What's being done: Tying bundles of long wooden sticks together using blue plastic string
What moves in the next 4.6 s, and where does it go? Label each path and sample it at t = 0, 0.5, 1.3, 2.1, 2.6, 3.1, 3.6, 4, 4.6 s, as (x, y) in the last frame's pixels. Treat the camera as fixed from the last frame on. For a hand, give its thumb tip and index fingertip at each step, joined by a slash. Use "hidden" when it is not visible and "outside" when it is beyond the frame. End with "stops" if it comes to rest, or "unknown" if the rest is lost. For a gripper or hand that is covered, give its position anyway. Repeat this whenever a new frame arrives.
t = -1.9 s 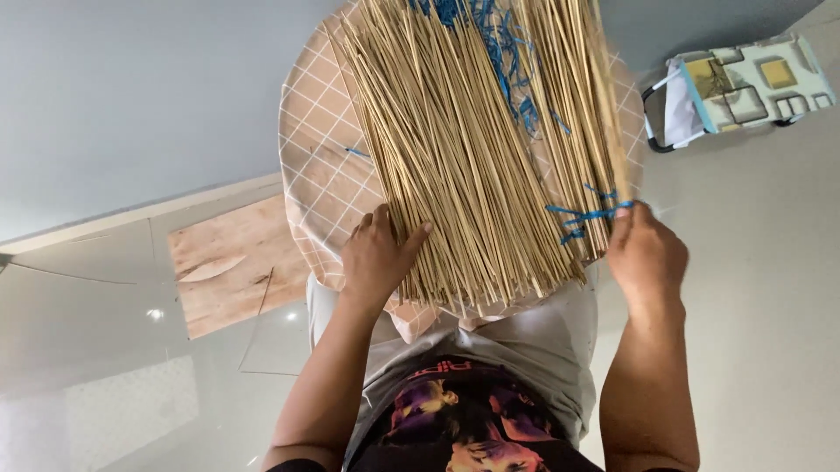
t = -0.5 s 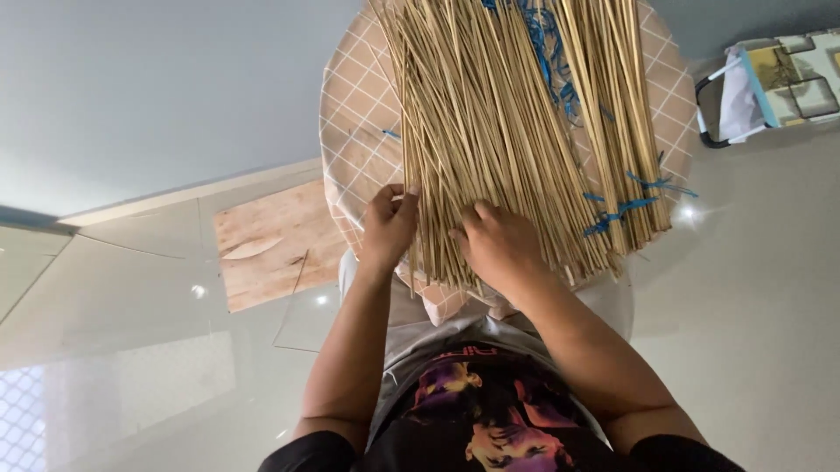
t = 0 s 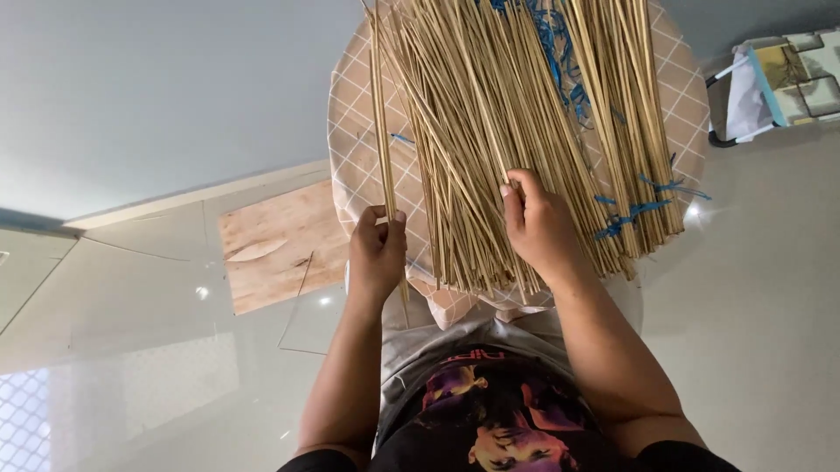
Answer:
bundle of long wooden sticks: (383, 144) (370, 118) (404, 101) (467, 128) (492, 107) (470, 107) (684, 200) (589, 147) (342, 129)
left hand: (400, 215)/(399, 216) (388, 186)/(382, 182) (400, 168)/(411, 161) (454, 203)/(468, 193) (466, 221)/(479, 218) (463, 230)/(478, 211) (517, 282)/(509, 261) (466, 252)/(468, 261) (392, 179)/(391, 215)
right hand: (502, 190)/(503, 178) (515, 195)/(510, 172) (528, 209)/(524, 197) (500, 217)/(505, 190) (480, 234)/(483, 212) (467, 239)/(470, 221) (602, 234)/(565, 259) (472, 244)/(471, 228) (471, 213)/(476, 214)

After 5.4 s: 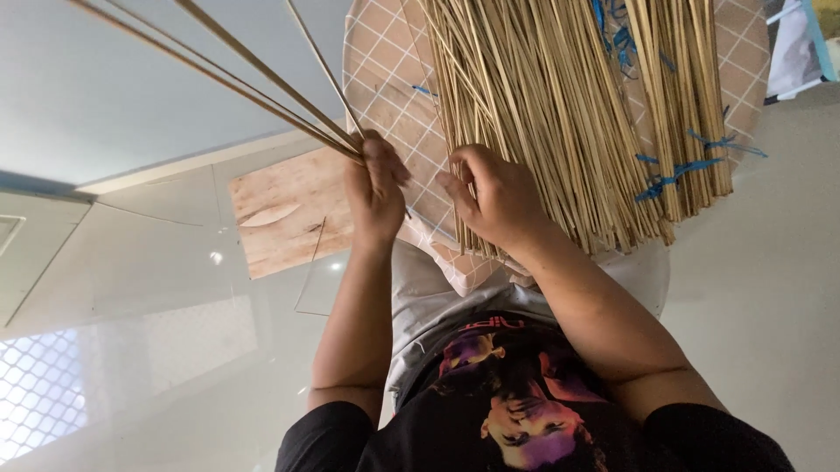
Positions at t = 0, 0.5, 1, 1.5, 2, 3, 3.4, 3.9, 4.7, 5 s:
bundle of long wooden sticks: (282, 105) (340, 76) (462, 84) (338, 64) (373, 73) (374, 72) (402, 74) (408, 77) (376, 77) (358, 76)
left hand: (372, 140)/(401, 152) (405, 136)/(409, 140) (476, 204)/(451, 187) (395, 151)/(406, 151) (413, 135)/(415, 168) (432, 161)/(428, 169) (452, 166)/(442, 182) (431, 152)/(428, 190) (417, 150)/(416, 187) (410, 147)/(408, 186)
right hand: (440, 178)/(453, 164) (467, 170)/(467, 172) (451, 175)/(446, 180) (476, 135)/(481, 134) (475, 123)/(493, 121) (520, 45)/(519, 9) (434, 120)/(439, 118) (484, 113)/(490, 123) (484, 103)/(490, 115) outside/(533, 1)

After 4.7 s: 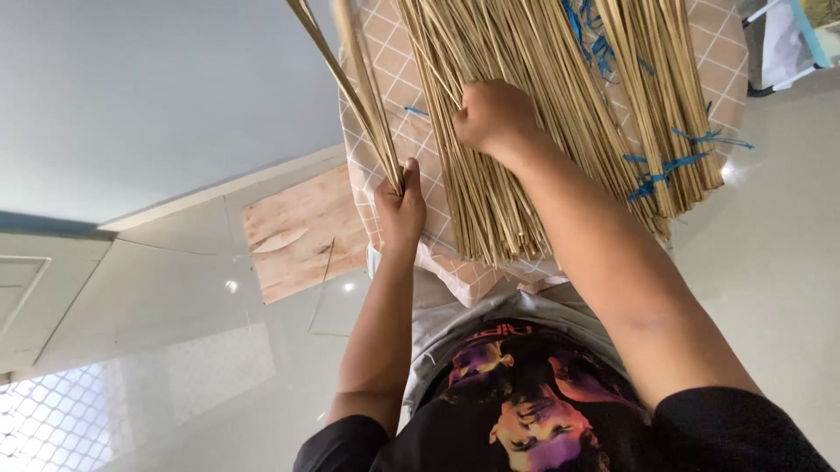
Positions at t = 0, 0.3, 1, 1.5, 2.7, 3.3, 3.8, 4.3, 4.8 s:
bundle of long wooden sticks: (365, 98) (348, 99) (333, 99) (315, 92) (423, 64) (457, 46) (369, 71) (198, 209) (265, 206)
left hand: (410, 164)/(413, 200) (404, 162)/(404, 199) (410, 153)/(409, 184) (406, 150)/(411, 194) (453, 172)/(433, 185) (448, 191)/(429, 160) (404, 208)/(363, 143) (279, 179)/(310, 213) (288, 181)/(330, 219)
right hand: (473, 112)/(480, 124) (512, 2)/(507, 13) (516, 119)/(527, 124) (530, 157)/(534, 154) (426, 154)/(418, 149) (409, 163)/(407, 154) (386, 175)/(417, 199) (380, 225)/(380, 199) (477, 230)/(470, 190)

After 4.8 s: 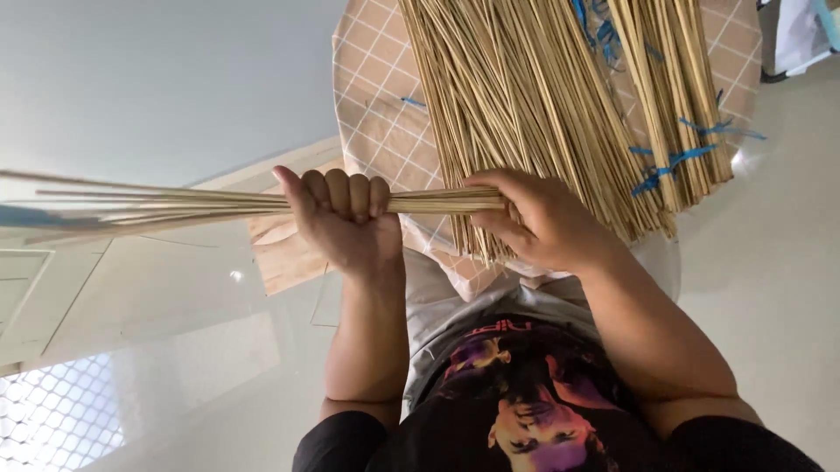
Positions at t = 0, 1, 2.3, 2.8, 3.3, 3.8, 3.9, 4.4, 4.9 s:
bundle of long wooden sticks: (256, 205) (240, 245) (330, 107) (240, 264) (314, 182) (372, 245) (369, 250) (364, 258) (383, 239)
blue plastic string: hidden hidden hidden hidden hidden hidden hidden outside (598, 21)
left hand: (279, 178)/(323, 216) (345, 201)/(385, 239) (448, 191)/(459, 230) (422, 225)/(443, 270) (468, 291)/(466, 289) (454, 199)/(441, 208) (436, 192)/(423, 204) (432, 187)/(422, 198) (460, 199)/(452, 201)
right hand: (471, 226)/(464, 185) (509, 221)/(502, 173) (457, 265)/(466, 288) (468, 266)/(472, 275) (505, 232)/(509, 223) (506, 146)/(509, 140) (554, 31)/(549, 33) outside outside

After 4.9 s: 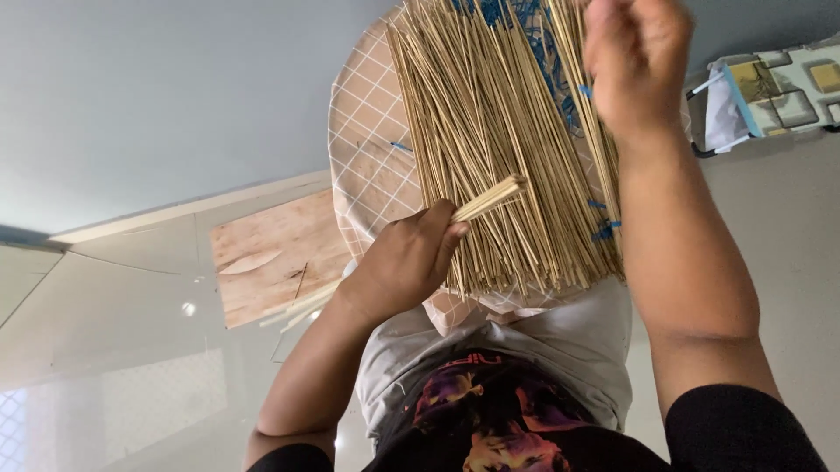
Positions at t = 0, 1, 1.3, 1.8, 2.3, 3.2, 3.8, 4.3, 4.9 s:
bundle of long wooden sticks: (387, 256) (393, 282) (439, 310) (396, 274) (385, 285) (529, 130) (518, 148) (505, 173) (505, 173)
blue plastic string: (587, 87) (509, 249) (547, 309) (480, 245) (455, 250) (543, 250) (537, 246) (527, 247) (518, 248)
left hand: (463, 223)/(453, 226) (500, 243)/(515, 225) (526, 293)/(537, 272) (468, 252)/(475, 236) (454, 254)/(456, 241) (549, 243)/(560, 240) (533, 250)/(539, 234) (514, 247)/(515, 239) (510, 251)/(512, 243)
right hand: (593, 23)/(577, 33) (551, 243)/(549, 243) (558, 259)/(558, 266) (503, 253)/(512, 252) (472, 268)/(465, 265) (537, 261)/(539, 262) (596, 295)/(533, 248) (538, 269)/(526, 248) (507, 248)/(512, 236)

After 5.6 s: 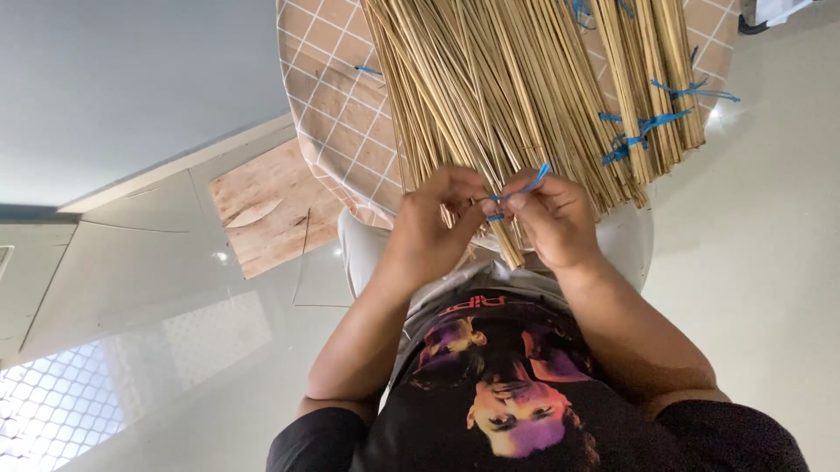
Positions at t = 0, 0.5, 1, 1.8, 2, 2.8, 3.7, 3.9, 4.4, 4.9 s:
bundle of long wooden sticks: (453, 125) (453, 125) (453, 125) (453, 125) (454, 138) (437, 133) (407, 122) (356, 106) (195, 55) (208, 139)
blue plastic string: (501, 201) (506, 206) (499, 208) (516, 223) (512, 214) (477, 208) (488, 219) (471, 242) (367, 178) (442, 264)
left hand: (489, 206)/(488, 184) (492, 208)/(499, 200) (481, 206)/(485, 197) (496, 225)/(500, 227) (488, 226)/(493, 228) (439, 207)/(455, 217) (460, 222)/(460, 214) (407, 176)/(413, 154) (318, 86)/(323, 126) (383, 180)/(395, 224)
right hand: (506, 199)/(504, 192) (513, 196)/(507, 196) (510, 202)/(498, 207) (511, 208)/(504, 216) (517, 203)/(510, 206) (529, 204)/(521, 212) (489, 244)/(477, 211) (465, 270)/(460, 221) (485, 263)/(489, 203) (468, 259)/(450, 236)

